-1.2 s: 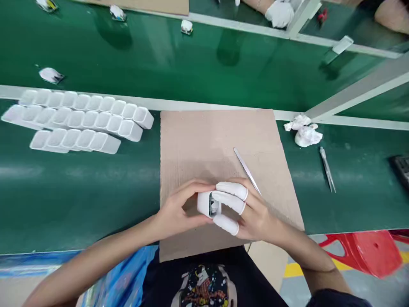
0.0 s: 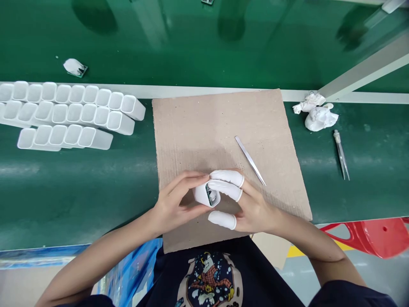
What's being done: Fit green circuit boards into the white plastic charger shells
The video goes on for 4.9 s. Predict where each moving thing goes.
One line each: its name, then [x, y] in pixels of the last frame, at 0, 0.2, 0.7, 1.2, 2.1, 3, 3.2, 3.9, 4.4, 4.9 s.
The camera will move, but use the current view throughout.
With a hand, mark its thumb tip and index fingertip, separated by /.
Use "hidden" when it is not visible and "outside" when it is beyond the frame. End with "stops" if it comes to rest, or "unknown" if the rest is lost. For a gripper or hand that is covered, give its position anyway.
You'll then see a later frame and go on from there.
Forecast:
white plastic charger shell: [207, 194] [208, 192] [203, 192] [196, 190] [203, 185] [250, 47] [217, 59] [281, 70] stops
green circuit board: [212, 195] [212, 193] [206, 194] [201, 190] hidden hidden hidden hidden hidden hidden
white plastic charger shell: [95, 138] [95, 138] [95, 138] [95, 138] [95, 138] [89, 138] [124, 146] [183, 190] [194, 178] [201, 198]
green circuit board: [75, 67] [75, 67] [75, 67] [75, 67] [75, 67] [75, 67] [75, 67] [149, 62] hidden [219, 213]
left hand: [212, 203]/[212, 177] [212, 202]/[213, 176] [212, 201]/[207, 184] [210, 194]/[188, 192] [204, 194]/[209, 193] [74, 159]/[96, 146] [114, 161]/[126, 155] [181, 205]/[182, 189] [200, 199]/[198, 166] [207, 200]/[211, 178]
right hand: [211, 214]/[209, 187] [213, 213]/[209, 184] [230, 202]/[220, 201] [221, 213]/[206, 194] [211, 196]/[208, 187] [235, 62]/[240, 54] [211, 66]/[215, 59] [213, 78]/[214, 69] [223, 137]/[218, 110] [220, 226]/[219, 212]

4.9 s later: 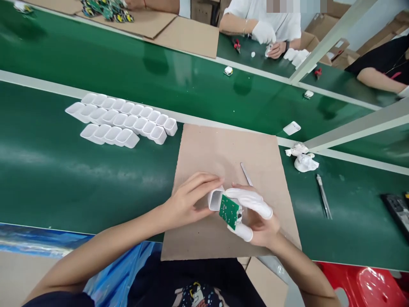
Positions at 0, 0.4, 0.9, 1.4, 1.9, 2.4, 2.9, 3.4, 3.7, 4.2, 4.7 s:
white plastic charger shell: [216, 200] [213, 205] [214, 204] [211, 198] [213, 198] [213, 199] [211, 214] [208, 209] [211, 213] stops
green circuit board: [230, 211] [219, 214] [218, 208] [217, 200] [218, 198] [218, 198] [218, 212] [218, 207] [217, 210] [220, 212] [222, 212]
left hand: [220, 203]/[230, 182] [218, 204]/[231, 183] [220, 204]/[234, 185] [214, 198]/[228, 184] [222, 211]/[229, 185] [222, 210]/[230, 180] [221, 234]/[236, 192] [221, 226]/[235, 191] [220, 233]/[235, 189] [221, 234]/[232, 191] [223, 230]/[230, 197]
right hand: [230, 223]/[237, 201] [223, 224]/[226, 203] [220, 219]/[227, 198] [219, 211]/[223, 195] [219, 229]/[219, 201] [229, 217]/[230, 196] [232, 218]/[225, 210] [229, 214]/[222, 211] [228, 211]/[231, 206] [230, 209]/[227, 208] [227, 206]/[225, 208]

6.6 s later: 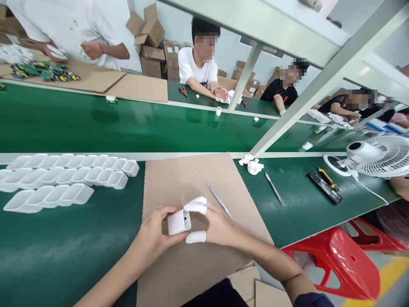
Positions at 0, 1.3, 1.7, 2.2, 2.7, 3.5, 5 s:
white plastic charger shell: [179, 223] [302, 166] stops
metal tweezers: [219, 200] [219, 200] [219, 200] [219, 200] [219, 200] [214, 191] [272, 197]
left hand: [187, 229]/[176, 211] [156, 215]/[161, 228] [145, 204]/[151, 214] [151, 262]/[165, 267] [155, 257]/[172, 250] [157, 247]/[168, 238] unknown
right hand: [185, 246]/[183, 210] [252, 158]/[255, 154] [255, 168]/[259, 166] [253, 182]/[256, 182] [250, 184]/[253, 183] [219, 198]/[226, 197] [226, 191]/[219, 189]

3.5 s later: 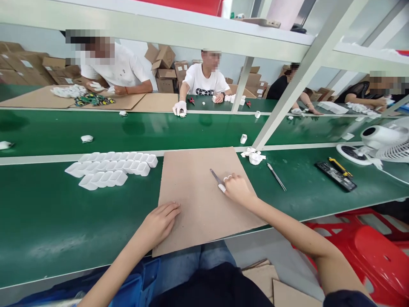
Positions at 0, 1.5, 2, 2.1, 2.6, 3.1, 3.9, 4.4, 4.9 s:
white plastic charger shell: [87, 182] [87, 182] [87, 182] [87, 182] [87, 182] [89, 182] [129, 182] [119, 183] [128, 186]
green circuit board: [87, 138] [87, 138] [87, 138] [87, 138] [87, 138] [87, 138] [87, 138] [152, 137] [140, 151]
metal tweezers: [218, 179] [271, 181] stops
right hand: [222, 184]/[228, 184] [226, 175]/[221, 175] [222, 179]/[217, 180] [222, 179]/[218, 181] [225, 181]/[224, 185] [224, 183]/[223, 186] [215, 183]/[211, 184] [167, 138]/[171, 134] [182, 163]/[181, 159]

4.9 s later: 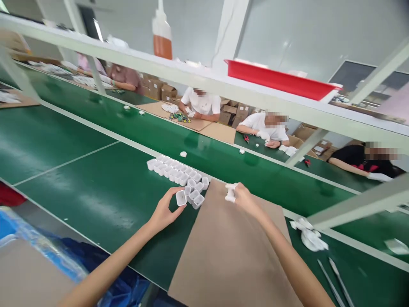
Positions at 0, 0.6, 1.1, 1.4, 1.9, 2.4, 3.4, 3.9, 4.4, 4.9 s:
white plastic charger shell: [181, 199] [226, 216] [232, 236] [234, 244] [235, 245] [235, 245] [237, 244] [235, 238] [236, 243] [233, 234]
green circuit board: [230, 193] [239, 239] [246, 228] [238, 248] [236, 257] [235, 253] [236, 252] [234, 248] [237, 250] [237, 227]
green circuit board: [183, 153] [183, 153] [183, 153] [183, 153] [183, 153] [183, 153] [183, 153] [183, 153] [183, 153] [253, 183]
left hand: [184, 203]/[185, 192] [225, 224]/[232, 211] [225, 246]/[239, 229] [231, 253]/[244, 235] [232, 253]/[246, 236] [231, 253]/[245, 236] [237, 263]/[245, 236] [235, 260]/[244, 226] [235, 266]/[246, 231] [232, 248]/[240, 227]
right hand: [227, 198]/[227, 193] [241, 256]/[240, 259] [248, 251]/[250, 235] [239, 261]/[244, 240] [239, 264]/[245, 240] [239, 260]/[242, 240] [241, 272]/[239, 243] [244, 259]/[248, 246] [245, 254]/[246, 243] [252, 181]/[253, 178]

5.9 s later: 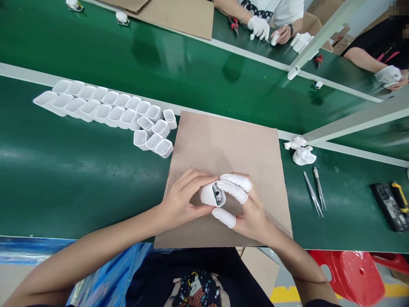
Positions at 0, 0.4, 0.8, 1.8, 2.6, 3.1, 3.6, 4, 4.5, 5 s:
white plastic charger shell: [213, 194] [216, 195] [221, 193] [220, 193] [209, 195] [248, 110] [264, 121] stops
green circuit board: [218, 194] [219, 196] [220, 194] [219, 194] [224, 185] hidden hidden hidden hidden hidden
white plastic charger shell: [164, 148] [164, 148] [164, 148] [164, 148] [164, 148] [165, 147] [188, 197] [189, 195] [198, 186] [216, 200]
green circuit board: hidden hidden hidden hidden [206, 197] [206, 197] [211, 191] [218, 186] [221, 197] [230, 224]
left hand: [219, 203]/[222, 180] [218, 201]/[224, 181] [220, 202]/[226, 181] [220, 204]/[228, 179] [214, 189]/[217, 160] [154, 154]/[165, 153] [185, 206]/[190, 203] [188, 208]/[192, 194] [197, 198]/[204, 182] [218, 203]/[231, 186]
right hand: [215, 206]/[218, 185] [215, 207]/[218, 188] [215, 205]/[219, 186] [220, 210]/[222, 196] [217, 185]/[219, 173] [234, 101]/[234, 89] [210, 193]/[211, 187] [227, 185]/[218, 182] [225, 191]/[217, 183] [231, 227]/[239, 212]

